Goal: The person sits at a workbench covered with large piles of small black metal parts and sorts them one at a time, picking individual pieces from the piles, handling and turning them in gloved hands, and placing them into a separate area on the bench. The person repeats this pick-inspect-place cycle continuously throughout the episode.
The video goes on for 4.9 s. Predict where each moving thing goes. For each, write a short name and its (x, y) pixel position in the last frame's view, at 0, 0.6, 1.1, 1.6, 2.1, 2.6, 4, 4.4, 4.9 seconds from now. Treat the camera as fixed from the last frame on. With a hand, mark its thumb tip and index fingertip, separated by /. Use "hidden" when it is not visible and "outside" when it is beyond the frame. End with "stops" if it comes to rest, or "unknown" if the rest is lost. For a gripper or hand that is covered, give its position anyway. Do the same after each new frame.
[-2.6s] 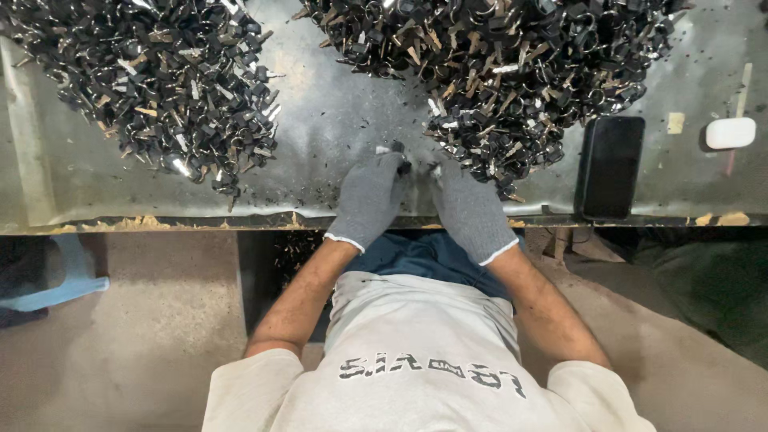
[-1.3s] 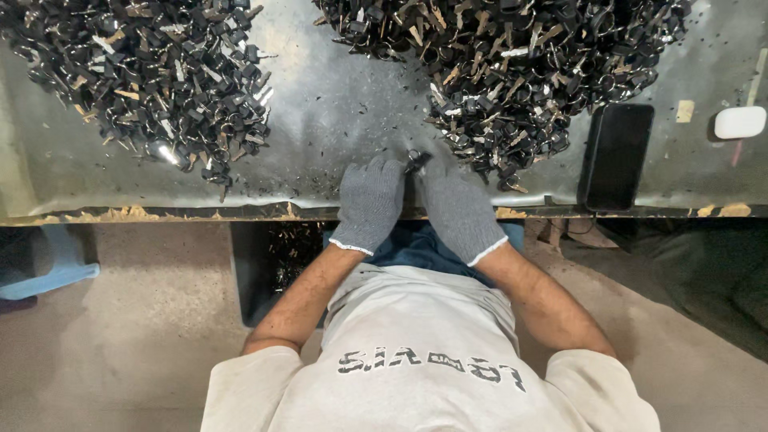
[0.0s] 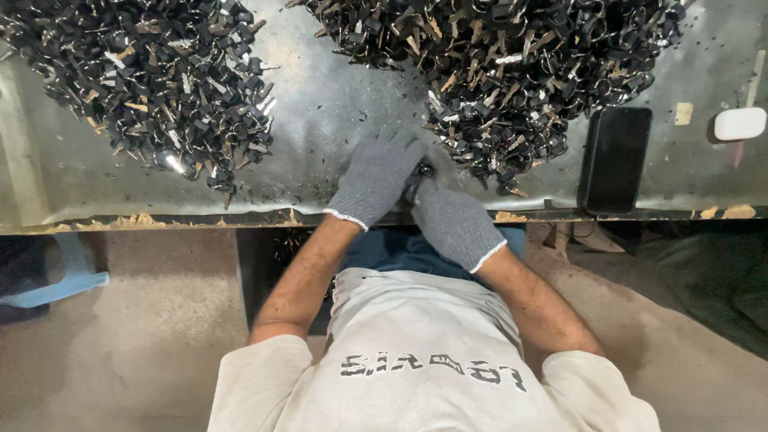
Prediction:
small metal trimming blade: hidden (419, 174) (425, 170) (422, 177) (433, 168) (424, 180) (421, 177) (428, 174) (434, 172)
black-headed keys on a ring: (420, 174) (417, 155) (410, 161) (415, 157) (412, 172) (418, 170) (416, 168) (418, 168) (277, 107)
left hand: (411, 169)/(419, 153) (403, 178)/(405, 170) (400, 179)/(399, 154) (403, 181)/(401, 176) (406, 191)/(397, 193) (407, 193)/(398, 193) (406, 183)/(403, 175) (405, 183)/(406, 171) (421, 132)/(436, 110)
right hand: (415, 207)/(425, 178) (434, 185)/(438, 155) (421, 186)/(433, 167) (430, 184)/(437, 149) (427, 185)/(438, 162) (431, 191)/(441, 166) (425, 195)/(435, 172) (431, 185)/(441, 164) (426, 198)/(433, 172)

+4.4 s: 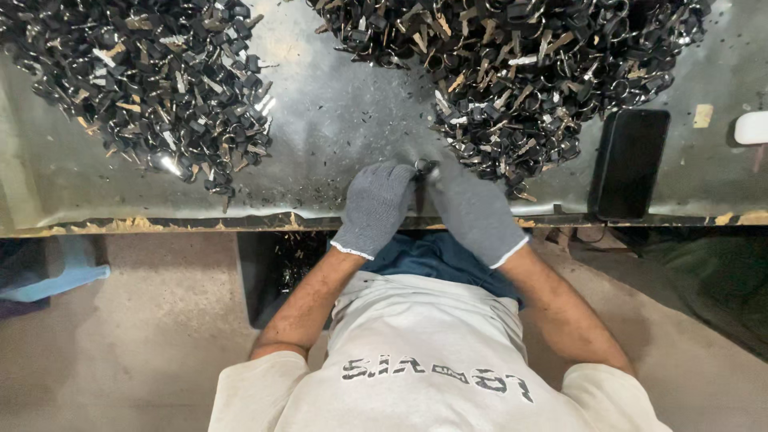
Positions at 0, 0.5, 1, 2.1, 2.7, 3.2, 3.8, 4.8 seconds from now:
black-headed keys on a ring: (422, 168) (276, 104) stops
left hand: (409, 184)/(411, 172) (427, 132)/(443, 109) (426, 179)/(425, 159) (405, 183)/(408, 173) (404, 184)/(394, 183) (404, 175)/(403, 152) (405, 183)/(407, 167) (406, 186)/(407, 157)
right hand: (436, 186)/(446, 164) (430, 199)/(439, 172) (441, 194)/(457, 182) (433, 185)/(439, 176) (434, 200)/(447, 177) (440, 195)/(456, 188) (423, 191)/(433, 168) (434, 191)/(445, 171)

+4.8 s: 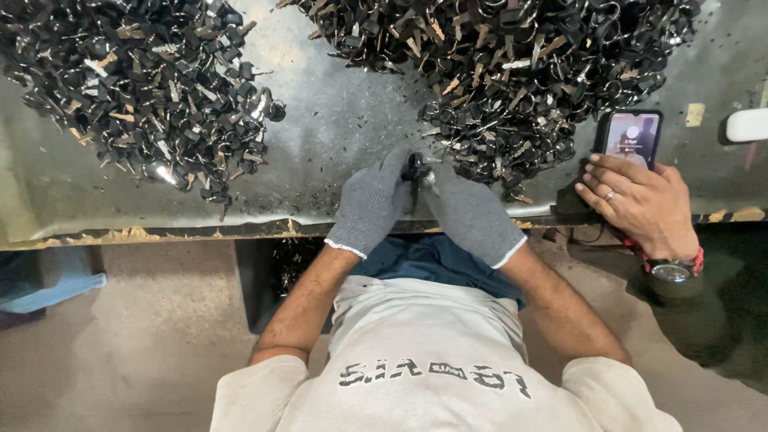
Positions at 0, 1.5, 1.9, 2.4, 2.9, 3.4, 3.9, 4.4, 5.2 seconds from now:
small metal trimming blade: (427, 178) (416, 185) (413, 190) (416, 188) (420, 186) (424, 184) (431, 187) (425, 178) hidden
black-headed keys on a ring: (416, 168) (421, 173) (417, 175) (418, 177) (424, 178) (286, 100) stops
black-headed keys on a ring: hidden hidden hidden hidden hidden (424, 113) (416, 168) stops
left hand: (402, 189)/(403, 160) (404, 192)/(401, 184) (404, 200)/(400, 199) (407, 202)/(403, 201) (412, 196)/(403, 198) (431, 117)/(424, 101) (408, 181)/(390, 147) (403, 184)/(405, 172) (404, 188)/(408, 173)
right hand: (430, 193)/(441, 173) (427, 205)/(436, 193) (421, 197)/(431, 193) (433, 208)/(438, 198) (436, 196)/(447, 169) (427, 204)/(437, 172) (431, 200)/(442, 161) (422, 190)/(436, 177) (429, 184)/(438, 177)

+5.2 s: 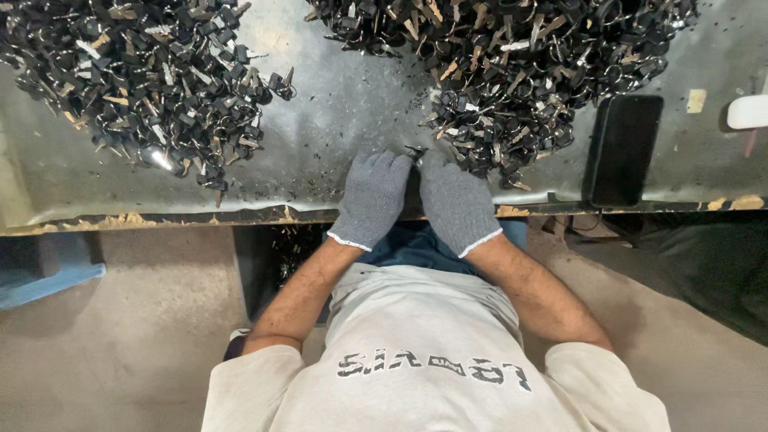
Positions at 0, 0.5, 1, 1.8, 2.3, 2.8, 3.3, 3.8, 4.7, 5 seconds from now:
small metal trimming blade: hidden hidden (436, 151) (428, 171) (438, 172) (429, 176) (420, 179) (420, 168) stops
black-headed keys on a ring: (416, 154) (412, 158) (411, 154) (409, 166) (418, 156) (411, 157) (413, 162) (415, 161) (275, 97) (275, 97)
left hand: (402, 176)/(406, 161) (396, 178)/(405, 154) (399, 178)/(384, 138) (406, 184)/(399, 182) (395, 170)/(399, 134) (399, 173)/(399, 165) (397, 178)/(392, 174) (403, 177)/(394, 181) (399, 167)/(391, 132) (400, 165)/(401, 154)
right hand: (427, 172)/(436, 165) (428, 182)/(437, 170) (426, 167)/(441, 151) (424, 188)/(433, 142) (432, 186)/(449, 164) (423, 174)/(436, 147) (425, 192)/(435, 178) (426, 185)/(437, 154) (424, 187)/(436, 152) (427, 174)/(442, 147)

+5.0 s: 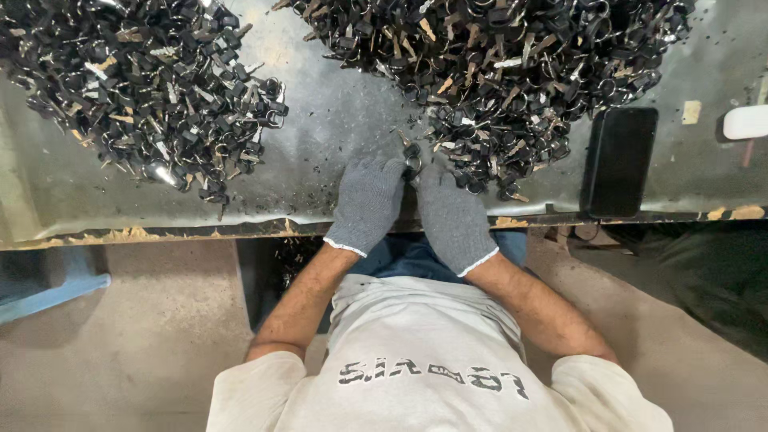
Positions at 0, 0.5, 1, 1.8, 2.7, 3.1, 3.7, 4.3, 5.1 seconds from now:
black-headed keys on a ring: (410, 157) (416, 159) (413, 160) (414, 168) (412, 164) (416, 168) (415, 159) (418, 175) (275, 100)
left hand: (399, 177)/(400, 166) (402, 185)/(402, 170) (395, 188)/(403, 154) (405, 194)/(398, 191) (402, 185)/(400, 170) (402, 184)/(401, 173) (399, 188)/(407, 164) (401, 194)/(398, 189) (395, 96)/(408, 67)
right hand: (426, 186)/(440, 159) (426, 191)/(436, 161) (426, 188)/(440, 170) (416, 192)/(428, 170) (419, 191)/(430, 166) (429, 189)/(439, 163) (422, 194)/(429, 179) (433, 196)/(439, 187) (419, 191)/(435, 171)

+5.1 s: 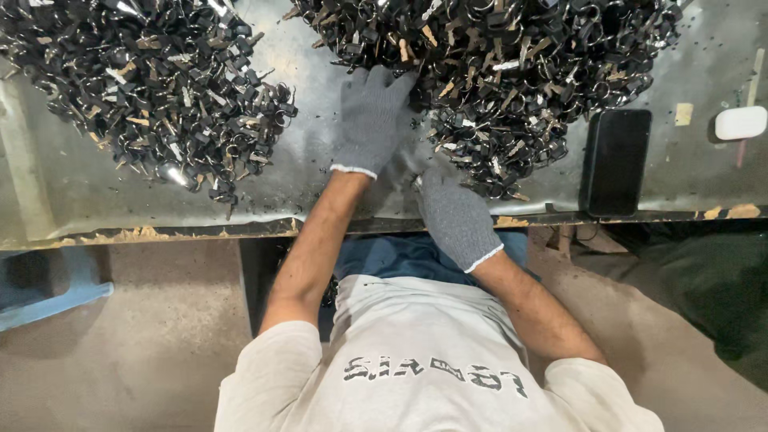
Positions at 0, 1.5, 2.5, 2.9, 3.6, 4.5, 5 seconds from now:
small metal trimming blade: hidden hidden hidden hidden hidden (433, 171) (422, 187)
left hand: (399, 102)/(411, 75) (404, 183)/(408, 170) (401, 188)/(410, 168) (404, 186)/(404, 172) (409, 194)/(403, 193) (411, 173)/(419, 160) (402, 182)/(392, 165)
right hand: (422, 195)/(437, 175) (426, 187)/(439, 153) (422, 191)/(430, 183) (425, 189)/(439, 167) (437, 189)/(445, 173) (435, 193)/(447, 178) (422, 198)/(430, 171)

